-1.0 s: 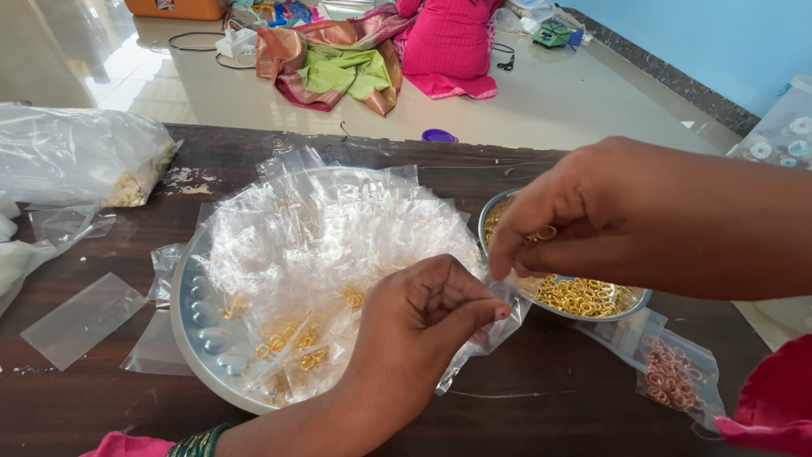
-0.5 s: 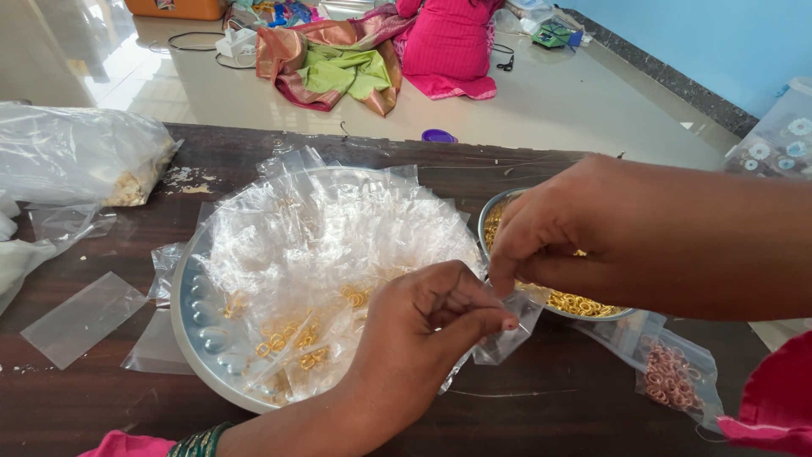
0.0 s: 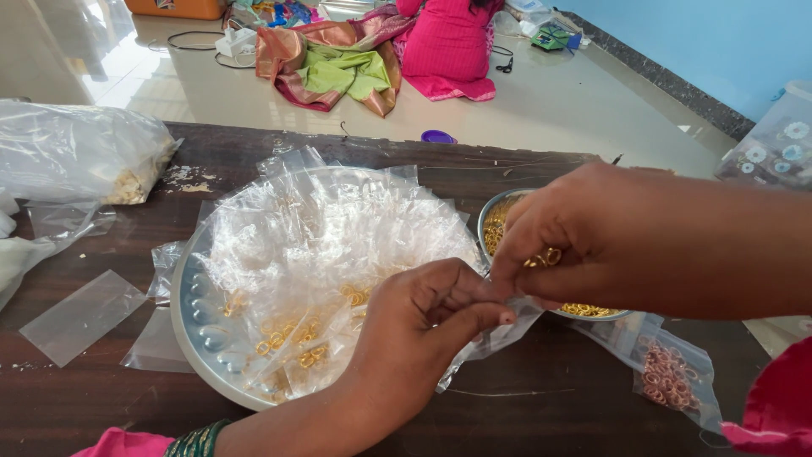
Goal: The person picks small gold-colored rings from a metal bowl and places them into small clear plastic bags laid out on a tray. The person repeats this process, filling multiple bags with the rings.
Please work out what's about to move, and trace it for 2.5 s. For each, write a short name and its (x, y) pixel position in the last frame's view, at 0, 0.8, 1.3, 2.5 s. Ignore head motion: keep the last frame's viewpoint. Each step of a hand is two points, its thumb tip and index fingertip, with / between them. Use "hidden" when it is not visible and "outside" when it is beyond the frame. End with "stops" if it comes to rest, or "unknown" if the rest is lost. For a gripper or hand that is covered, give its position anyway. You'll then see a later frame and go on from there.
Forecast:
small clear plastic bag: (497, 330) (481, 329) (482, 332) (467, 308)
bunch of small gold rings: (543, 258) (519, 255) (479, 338) (464, 322)
left hand: (499, 314)/(496, 313) (498, 308)/(491, 308) (498, 310)/(506, 307) (467, 271)/(487, 250)
right hand: (524, 296)/(517, 309) (486, 296)/(488, 296) (476, 297)/(480, 299) (496, 278)/(458, 245)

